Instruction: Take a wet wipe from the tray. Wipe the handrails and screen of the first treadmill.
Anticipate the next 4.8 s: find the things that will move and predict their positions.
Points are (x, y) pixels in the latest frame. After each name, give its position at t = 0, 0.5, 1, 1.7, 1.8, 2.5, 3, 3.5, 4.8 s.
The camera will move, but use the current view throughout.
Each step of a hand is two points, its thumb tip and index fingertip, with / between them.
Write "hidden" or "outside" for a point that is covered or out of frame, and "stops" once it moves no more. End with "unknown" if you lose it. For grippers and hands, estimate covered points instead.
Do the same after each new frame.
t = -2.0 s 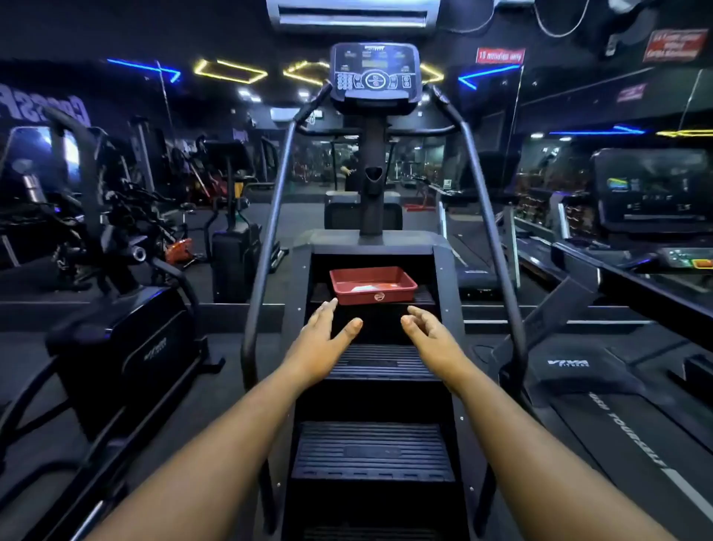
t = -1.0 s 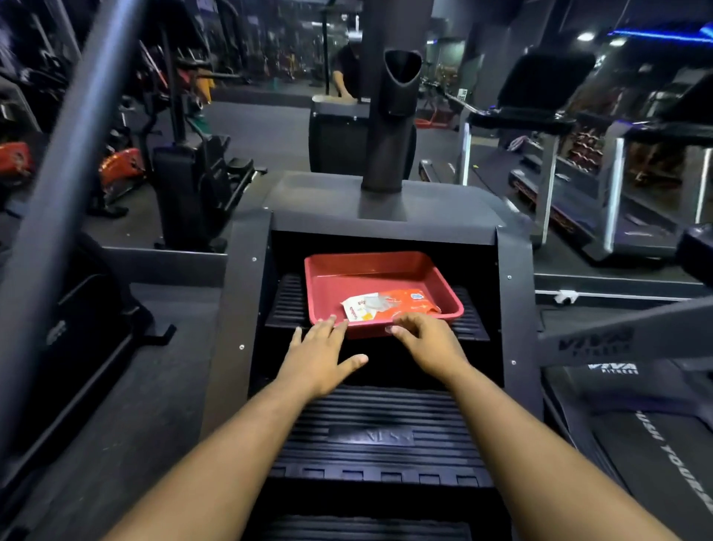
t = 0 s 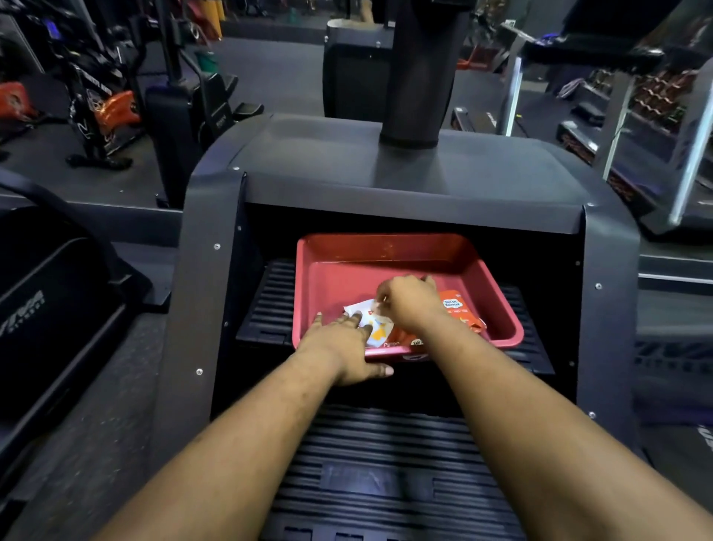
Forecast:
white wet wipe: hidden (405, 311) outside hidden hidden hidden hidden hidden hidden
left hand: (391, 369)/(370, 320) (410, 343)/(384, 317) outside unknown
right hand: (381, 307)/(379, 302) (406, 295)/(411, 299) outside unknown

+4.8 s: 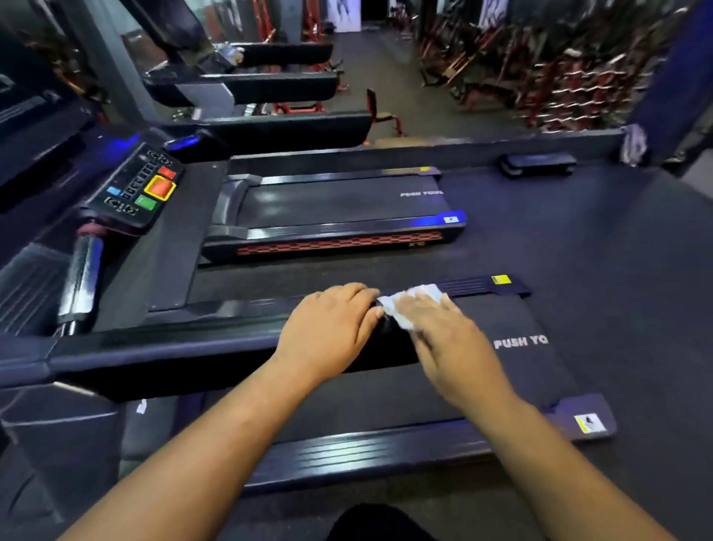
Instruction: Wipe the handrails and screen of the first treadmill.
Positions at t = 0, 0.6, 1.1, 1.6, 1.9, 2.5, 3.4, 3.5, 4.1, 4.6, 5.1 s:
white wet wipe: (410, 305) (383, 320) (407, 308) (413, 317) (335, 340) (377, 356) (302, 324) (352, 316) (259, 325) (202, 334) (150, 344)
left hand: (379, 307)/(374, 295) (260, 360)/(280, 302) (264, 358)/(285, 299) (266, 360)/(289, 304) (256, 362)/(287, 313) (256, 361)/(290, 311) (226, 372)/(254, 312) (204, 373)/(229, 310) (122, 385)/(145, 313) (79, 391)/(102, 315) (69, 391)/(90, 313)
right hand: (417, 327)/(397, 297) (334, 371)/(385, 306) (332, 343)/(394, 296) (333, 329)/(423, 300) (253, 354)/(353, 329) (326, 338)/(410, 356) (241, 376)/(311, 306) (284, 346)/(359, 295) (177, 365)/(273, 312) (122, 388)/(223, 319) (72, 414)/(168, 327)

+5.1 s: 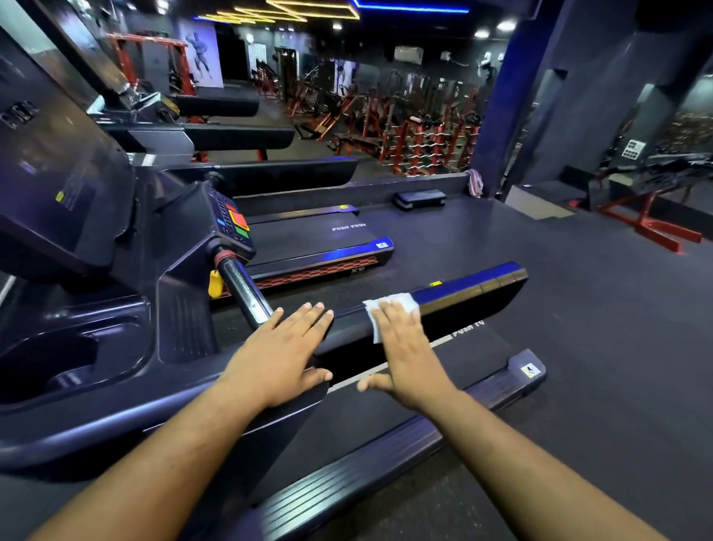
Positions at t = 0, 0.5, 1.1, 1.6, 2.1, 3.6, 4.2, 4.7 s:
white wet wipe: (390, 313) (339, 328) (350, 323) (356, 331) (368, 341) (415, 318) (421, 302) (422, 298)
left hand: (336, 366)/(333, 302) (316, 374)/(305, 304) (317, 373)/(301, 297) (314, 379)/(309, 306) (298, 391)/(324, 318) (310, 385)/(327, 313) (322, 374)/(325, 299) (322, 374)/(315, 294)
right hand: (354, 378)/(375, 308) (304, 407)/(323, 322) (320, 385)/(337, 314) (313, 393)/(349, 319) (302, 388)/(366, 335) (357, 342)/(415, 314) (367, 343)/(403, 298) (376, 333)/(405, 295)

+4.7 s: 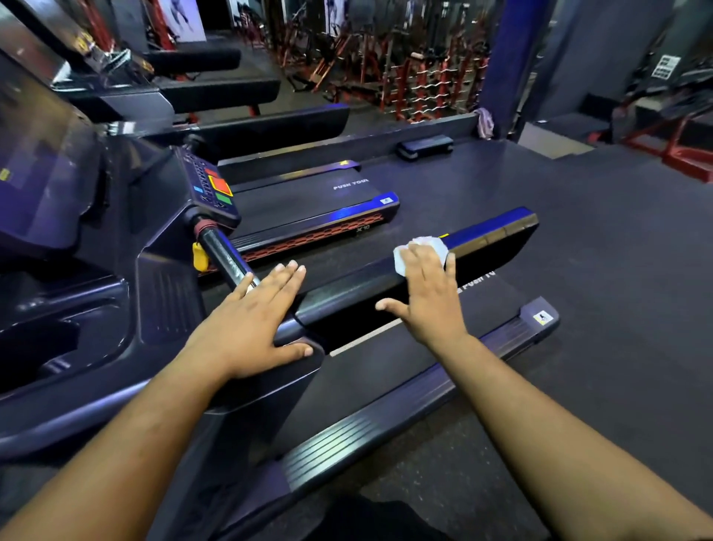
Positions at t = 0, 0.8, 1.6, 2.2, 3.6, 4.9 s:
white wet wipe: (420, 255) (382, 306) (420, 307) (475, 246) (484, 267) (348, 294)
left hand: (314, 345)/(299, 261) (351, 327)/(345, 259) (371, 326)/(360, 263) (371, 326)/(361, 262) (446, 301)/(432, 244) (299, 369)/(288, 273)
right hand: (370, 297)/(402, 253) (325, 368)/(375, 305) (399, 301)/(428, 292) (457, 246)/(469, 232) (466, 269)/(494, 258) (321, 316)/(333, 280)

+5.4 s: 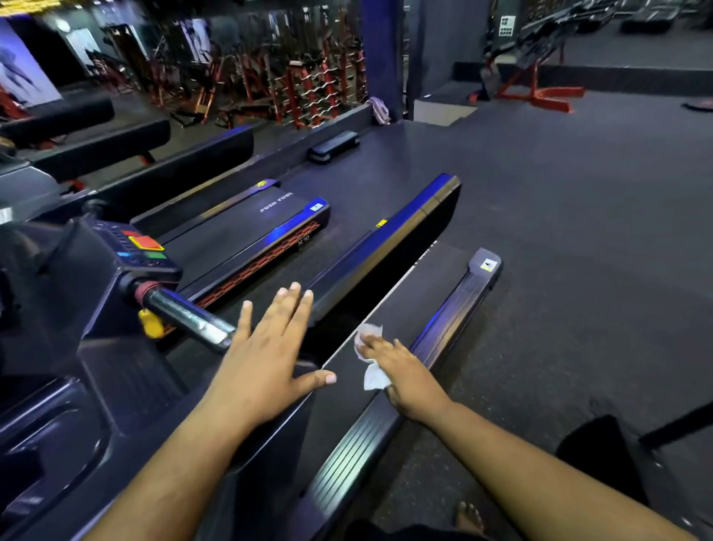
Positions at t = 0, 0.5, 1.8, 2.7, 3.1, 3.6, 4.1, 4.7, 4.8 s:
white wet wipe: (372, 357) (515, 283) (619, 183) (484, 108) (421, 115) (353, 60) (324, 28) (317, 68) (321, 76)
left hand: (338, 374)/(305, 287) (509, 291)/(510, 280) (609, 178)/(611, 178) (471, 109)/(477, 111) (410, 121)/(412, 122) (346, 58)/(348, 63) (318, 19)/(317, 27) (319, 72)/(320, 69) (325, 79)/(325, 80)
right hand: (387, 383)/(358, 346) (503, 271)/(504, 271) (628, 179)/(625, 174) (495, 98)/(495, 98) (426, 105)/(427, 105) (356, 60)/(357, 53) (320, 23)/(326, 30) (308, 65)/(313, 60) (309, 72)/(313, 69)

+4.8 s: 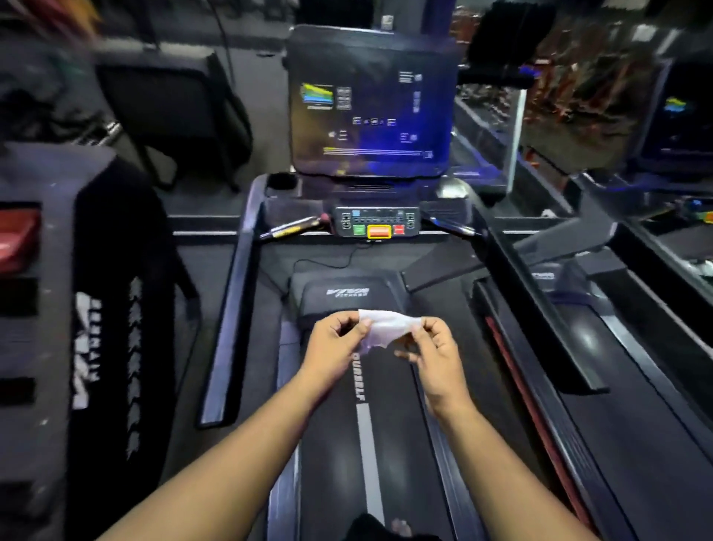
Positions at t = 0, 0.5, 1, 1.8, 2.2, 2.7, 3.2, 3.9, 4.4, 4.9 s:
white wet wipe: (385, 328) (327, 333) (290, 398) (212, 399) (237, 397) (243, 387) (245, 364) (239, 362) (245, 346) (240, 319)
left hand: (367, 322)/(373, 327) (322, 342)/(324, 337) (266, 400)/(266, 392) (181, 387)/(189, 379) (209, 361)/(203, 354) (211, 361)/(202, 353) (213, 360)/(206, 350) (216, 360)/(203, 342) (220, 347)/(206, 333) (222, 334)/(208, 320)
right hand: (414, 328)/(410, 331) (345, 338)/(341, 313) (298, 394)/(294, 395) (202, 436)/(206, 402) (205, 424)/(239, 398) (220, 402)/(241, 391) (231, 366)/(246, 367) (224, 383)/(237, 368) (233, 361)/(240, 355) (226, 335)/(238, 327)

